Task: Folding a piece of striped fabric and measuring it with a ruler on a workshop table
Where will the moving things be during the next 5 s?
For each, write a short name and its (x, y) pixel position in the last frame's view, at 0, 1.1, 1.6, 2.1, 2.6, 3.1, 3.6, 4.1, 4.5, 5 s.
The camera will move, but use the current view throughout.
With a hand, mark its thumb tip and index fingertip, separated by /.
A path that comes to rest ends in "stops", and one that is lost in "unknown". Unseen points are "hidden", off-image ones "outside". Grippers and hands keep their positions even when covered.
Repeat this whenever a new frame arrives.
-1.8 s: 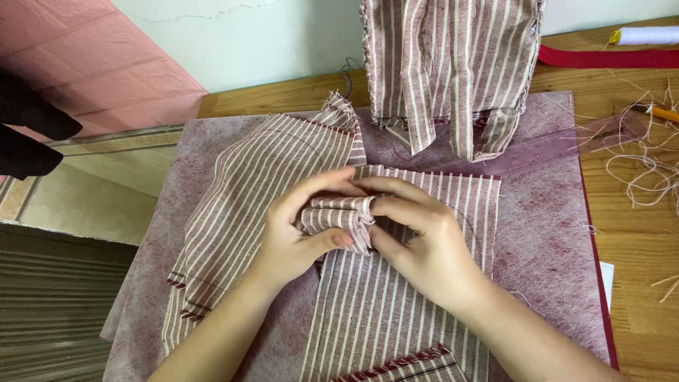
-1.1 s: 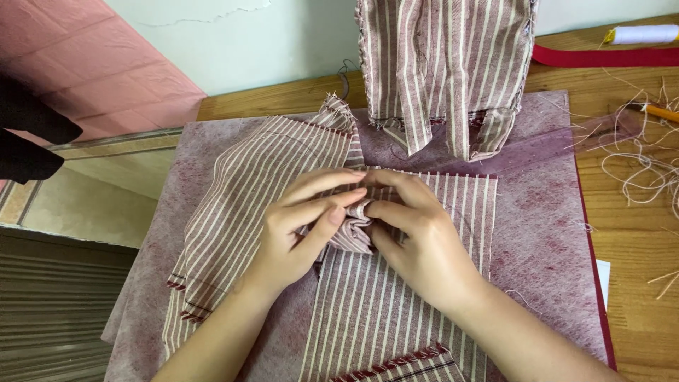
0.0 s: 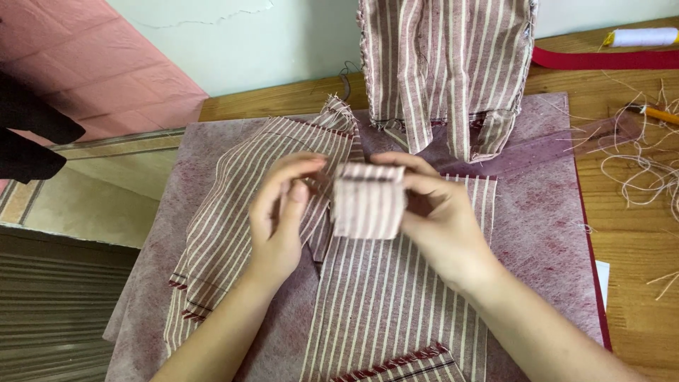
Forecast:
small folded striped fabric piece: (368, 202) (369, 220) (347, 217) (318, 203) (328, 211) (330, 217) (326, 218) (332, 226) (337, 230) (337, 232)
left hand: (305, 185)/(319, 168) (343, 236)/(342, 197) (346, 211)/(352, 193) (339, 202)/(346, 176) (306, 214)/(311, 197) (311, 230)/(316, 212) (312, 234)/(319, 218) (313, 240)/(321, 222) (316, 238)/(324, 221) (320, 235)/(328, 218)
right hand: (382, 214)/(372, 182) (373, 231)/(360, 186) (368, 228)/(357, 195) (348, 255)/(360, 194) (350, 261)/(360, 204) (352, 260)/(358, 216) (340, 273)/(350, 217) (338, 276)/(344, 240) (338, 296)/(358, 206) (337, 285)/(350, 211)

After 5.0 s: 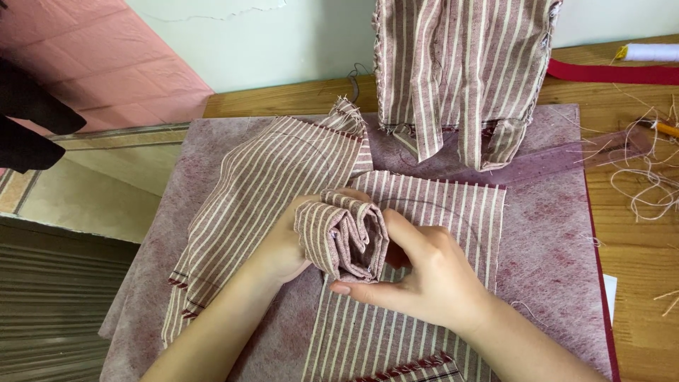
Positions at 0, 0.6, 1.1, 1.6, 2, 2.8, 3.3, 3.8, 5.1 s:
small folded striped fabric piece: (342, 236) (338, 234) (343, 237) (347, 242) (354, 239) (363, 245) (379, 214) (375, 208) (360, 214)
left hand: (323, 237)/(331, 220) (324, 241)/(334, 224) (356, 245)/(374, 214) (353, 253)/(377, 217) (359, 241)/(366, 224) (362, 251)/(367, 229) (320, 189)/(347, 166) (345, 219)/(347, 171) (369, 229)/(351, 171)
right hand: (343, 291)/(359, 216) (342, 294)/(357, 209) (338, 295)/(364, 249) (338, 298)/(365, 216) (343, 285)/(361, 223) (339, 290)/(361, 193) (351, 250)/(390, 171) (357, 245)/(387, 164) (364, 253)/(371, 177)

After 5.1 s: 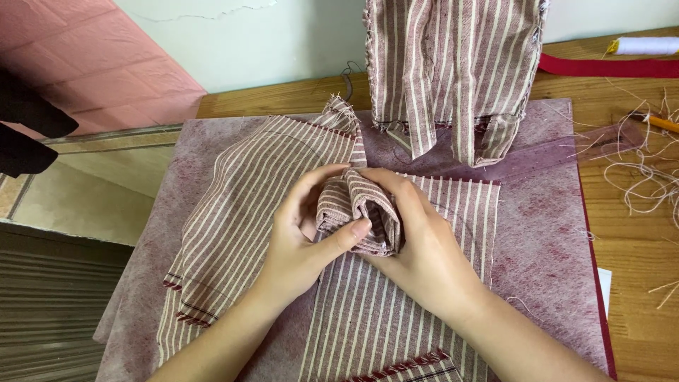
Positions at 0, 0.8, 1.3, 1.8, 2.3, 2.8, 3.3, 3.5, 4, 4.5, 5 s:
small folded striped fabric piece: (358, 211) (347, 208) (349, 211) (349, 210) (332, 196) (342, 197) (355, 197) stops
left hand: (366, 226)/(348, 168) (357, 221)/(337, 163) (359, 223)/(343, 165) (359, 222)/(342, 166) (342, 202)/(318, 157) (359, 213)/(335, 161) (314, 186)/(336, 164) (329, 190)/(337, 164) (331, 192)/(341, 165) (333, 197)/(339, 166) (321, 188)/(336, 168)
right hand: (362, 251)/(368, 174) (337, 270)/(360, 167) (350, 258)/(354, 175) (350, 253)/(353, 178) (365, 223)/(369, 190) (360, 227)/(360, 200) (375, 214)/(378, 198) (377, 210)/(381, 198) (380, 207)/(380, 195) (383, 208)/(386, 195) (377, 210)/(378, 198)

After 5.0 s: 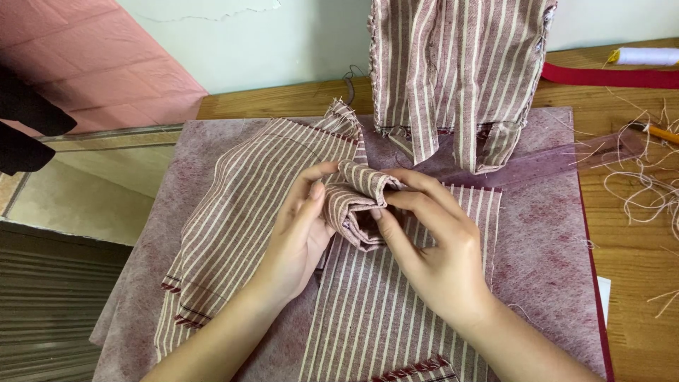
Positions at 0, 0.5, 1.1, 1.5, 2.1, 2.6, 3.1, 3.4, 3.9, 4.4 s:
small folded striped fabric piece: (358, 203) (352, 210) (362, 199) (355, 209) (345, 215) (338, 213) (326, 202) (327, 205) (330, 211) (331, 215)
left hand: (322, 192)/(338, 172) (324, 191)/(342, 180) (347, 222)/(339, 166) (350, 219)/(334, 191) (349, 222)/(349, 198) (338, 213)/(343, 201) (333, 207)/(329, 191) (337, 204)/(336, 187) (338, 219)/(335, 196) (340, 217)/(340, 197)
right hand: (379, 215)/(380, 203) (366, 231)/(368, 218) (392, 210)/(388, 190) (384, 217)/(379, 195) (377, 229)/(369, 209) (362, 243)/(365, 213) (356, 248)/(355, 225) (356, 258)/(342, 224) (339, 277)/(332, 252) (347, 268)/(328, 240)

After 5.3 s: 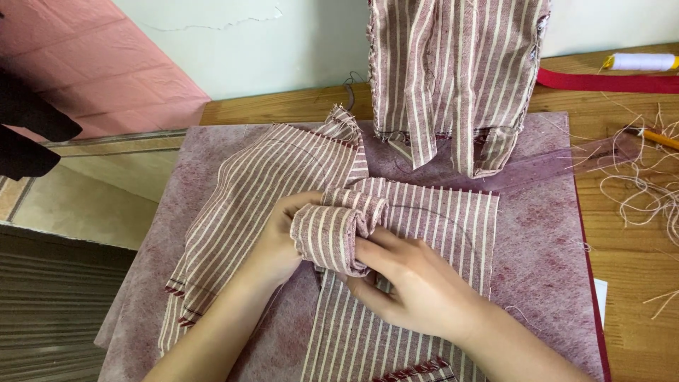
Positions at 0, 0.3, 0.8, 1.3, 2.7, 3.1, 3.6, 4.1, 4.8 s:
small folded striped fabric piece: (335, 230) (336, 233) (325, 216) (334, 218) (365, 207) (372, 203) (373, 201) (368, 204) (369, 210)
left hand: (342, 229)/(339, 227) (348, 233)/(348, 223) (323, 220)/(305, 183) (345, 217)/(346, 187) (328, 199)/(334, 183) (336, 204)/(336, 173) (339, 206)/(339, 176) (329, 196)/(328, 171) (355, 224)/(344, 196)
right hand: (353, 280)/(340, 264) (341, 295)/(343, 276) (364, 250)/(356, 219) (367, 236)/(364, 211) (389, 213)/(382, 211) (393, 209)/(388, 204) (394, 206)/(387, 200) (386, 209)/(388, 217) (382, 219)/(385, 216)

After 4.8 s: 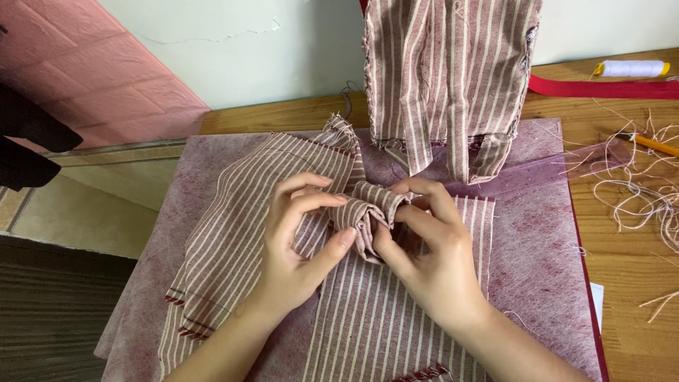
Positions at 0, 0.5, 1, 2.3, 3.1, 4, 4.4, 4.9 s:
small folded striped fabric piece: (366, 218) (366, 219) (368, 223) (361, 218) (352, 225) (351, 229) (344, 237) (330, 231)
left hand: (352, 231)/(342, 204) (347, 233)/(340, 225) (344, 226)/(341, 213) (334, 221)/(337, 198) (340, 224)/(333, 200) (357, 236)/(359, 200) (355, 236)/(356, 207) (339, 217)/(350, 201)
right hand: (379, 226)/(382, 223) (377, 228)/(386, 229) (374, 228)/(382, 228) (375, 230)/(376, 216) (376, 233)/(368, 221) (374, 235)/(362, 220) (366, 247)/(359, 237) (362, 247)/(360, 222)

